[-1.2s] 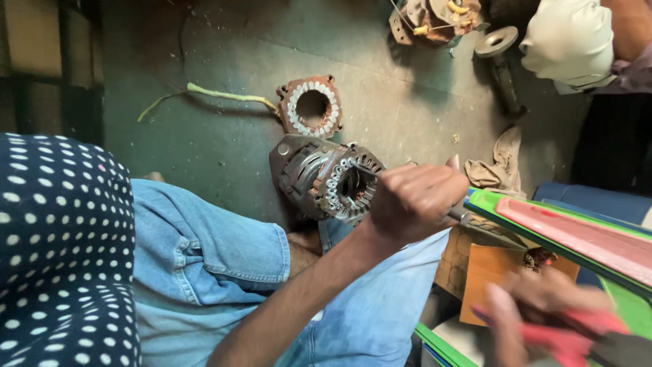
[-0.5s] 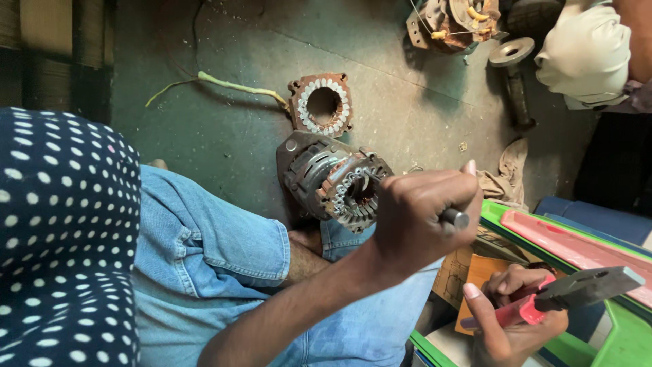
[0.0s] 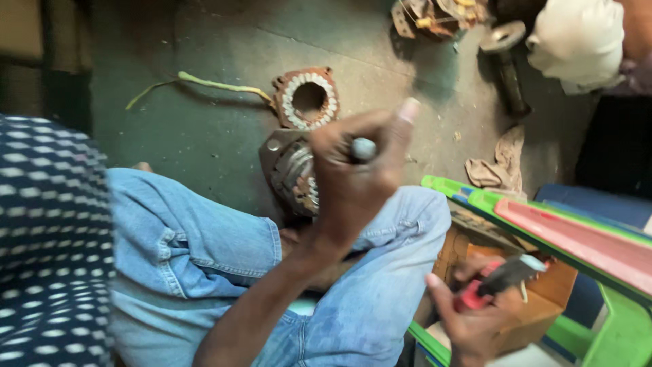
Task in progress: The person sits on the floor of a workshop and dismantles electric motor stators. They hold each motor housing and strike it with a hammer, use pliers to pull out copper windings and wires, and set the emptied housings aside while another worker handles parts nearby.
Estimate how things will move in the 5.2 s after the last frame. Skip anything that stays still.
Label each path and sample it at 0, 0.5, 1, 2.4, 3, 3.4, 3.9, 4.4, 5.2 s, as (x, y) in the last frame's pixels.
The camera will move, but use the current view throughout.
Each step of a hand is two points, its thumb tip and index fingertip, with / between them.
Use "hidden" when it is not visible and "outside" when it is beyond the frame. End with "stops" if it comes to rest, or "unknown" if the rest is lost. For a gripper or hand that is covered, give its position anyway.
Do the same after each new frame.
red-handled pliers: (491, 283) (413, 217) (410, 238) (516, 333) (496, 305) (516, 321) (515, 315) (487, 259) (517, 261)
metal punch rod: (362, 151) (299, 191) (328, 185) (408, 227) (424, 239) (432, 256) (421, 279) (404, 217) (414, 201)
left hand: (410, 111)/(374, 163) (377, 160)/(314, 205) (384, 155)/(335, 195) (466, 223)/(438, 236) (403, 178)/(414, 201) (405, 213)/(421, 235) (454, 269)/(429, 262) (456, 206)/(421, 212) (456, 179)/(424, 189)
right hand: (426, 276)/(459, 271) (390, 240)/(411, 233) (388, 257)/(407, 250) (449, 317)/(483, 313) (449, 316)/(462, 281) (457, 328)/(472, 292) (448, 327)/(456, 288) (423, 278)/(439, 241) (443, 270)/(474, 233)

